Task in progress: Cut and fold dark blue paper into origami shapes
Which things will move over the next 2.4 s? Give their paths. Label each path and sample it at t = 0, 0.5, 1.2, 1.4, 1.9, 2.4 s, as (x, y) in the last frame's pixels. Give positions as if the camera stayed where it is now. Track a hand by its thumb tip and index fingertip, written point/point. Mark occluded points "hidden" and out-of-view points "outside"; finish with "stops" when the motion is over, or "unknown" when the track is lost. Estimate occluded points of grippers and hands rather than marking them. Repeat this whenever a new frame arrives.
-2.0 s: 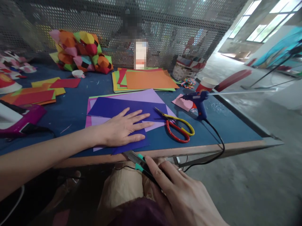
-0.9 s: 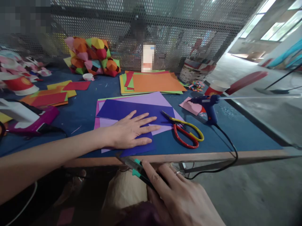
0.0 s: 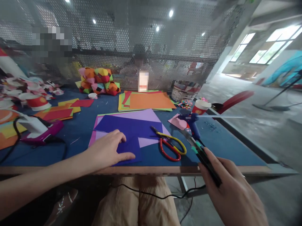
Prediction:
green and black utility knife: (204, 158) (202, 166) (187, 146) (195, 153) stops
dark blue folded paper sheet: (126, 148) (126, 148) (126, 148) (126, 148) (127, 146) (131, 141)
left hand: (133, 153)/(124, 144) (134, 161)/(135, 142) (104, 125)/(101, 120) (117, 128)/(116, 121) (119, 120)/(116, 118) (123, 132)/(118, 117)
right hand: (202, 166)/(203, 148) (203, 172)/(200, 153) (186, 147)/(183, 137) (155, 159)/(152, 145) (128, 168)/(132, 147) (127, 168)/(130, 148)

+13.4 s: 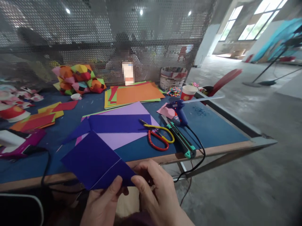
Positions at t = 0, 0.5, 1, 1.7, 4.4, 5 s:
red and yellow handled scissors: (157, 134) (157, 134) (157, 134) (157, 134) (147, 140) (152, 141)
dark blue folded paper sheet: (97, 163) (110, 165) (106, 159) (109, 146) hidden (106, 146)
left hand: (121, 176)/(118, 175) (116, 176)/(112, 178) (97, 174)/(107, 201) (104, 168)/(115, 159) unknown
right hand: (131, 174)/(134, 176) (134, 168)/(135, 181) (130, 157)/(135, 171) (127, 143)/(131, 146) (141, 131)/(145, 133) (145, 131)/(150, 132)

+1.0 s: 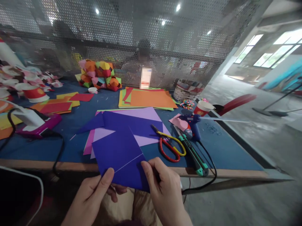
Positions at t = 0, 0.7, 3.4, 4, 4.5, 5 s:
red and yellow handled scissors: (168, 142) (168, 142) (164, 148) (172, 151) (167, 150) (162, 141)
dark blue folded paper sheet: (121, 158) (121, 145) hidden (118, 143) (120, 144) (126, 143)
left hand: (111, 171)/(114, 201) (117, 167)/(128, 160) unknown
right hand: (146, 162)/(147, 176) (137, 146)/(141, 149) (160, 137)/(160, 140) (168, 139)/(168, 140) (163, 140)/(162, 139) (158, 132)/(156, 131)

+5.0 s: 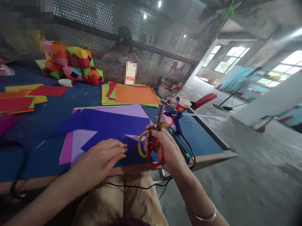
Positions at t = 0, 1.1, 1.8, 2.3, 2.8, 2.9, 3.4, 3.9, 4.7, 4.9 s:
red and yellow handled scissors: (154, 139) (133, 143) (118, 147) (124, 144) (130, 144) (125, 145) (150, 139) (121, 146) (160, 135) (163, 134)
dark blue folded paper sheet: (116, 144) (108, 147) stops
left hand: (124, 151)/(128, 153) (94, 156)/(115, 153) (90, 162)/(108, 152) (92, 162)/(108, 148) (92, 162)/(108, 147) (91, 162)/(107, 149) (87, 162)/(107, 150) (82, 163)/(103, 154) unknown
right hand: (151, 130)/(147, 129) (128, 132)/(127, 133) (112, 136)/(111, 137) (117, 133)/(117, 134) (122, 133)/(121, 134) (118, 135)/(117, 135) (144, 129)/(143, 129) (115, 138)/(113, 137) (155, 127)/(154, 128) (157, 126)/(157, 129)

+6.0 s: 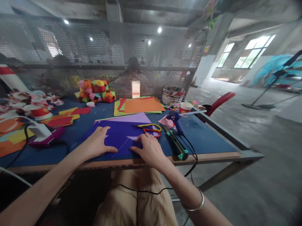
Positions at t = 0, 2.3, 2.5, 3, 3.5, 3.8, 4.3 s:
dark blue folded paper sheet: (120, 142) (114, 113) (113, 113) (114, 113) (115, 114) stops
left hand: (117, 149)/(112, 129) (109, 111)/(112, 111) unknown
right hand: (131, 147)/(136, 142) (134, 131)/(134, 134) (134, 132)/(134, 134) (135, 132)/(135, 135) (135, 132)/(134, 135) (135, 133)/(134, 135) (131, 130)/(134, 129)

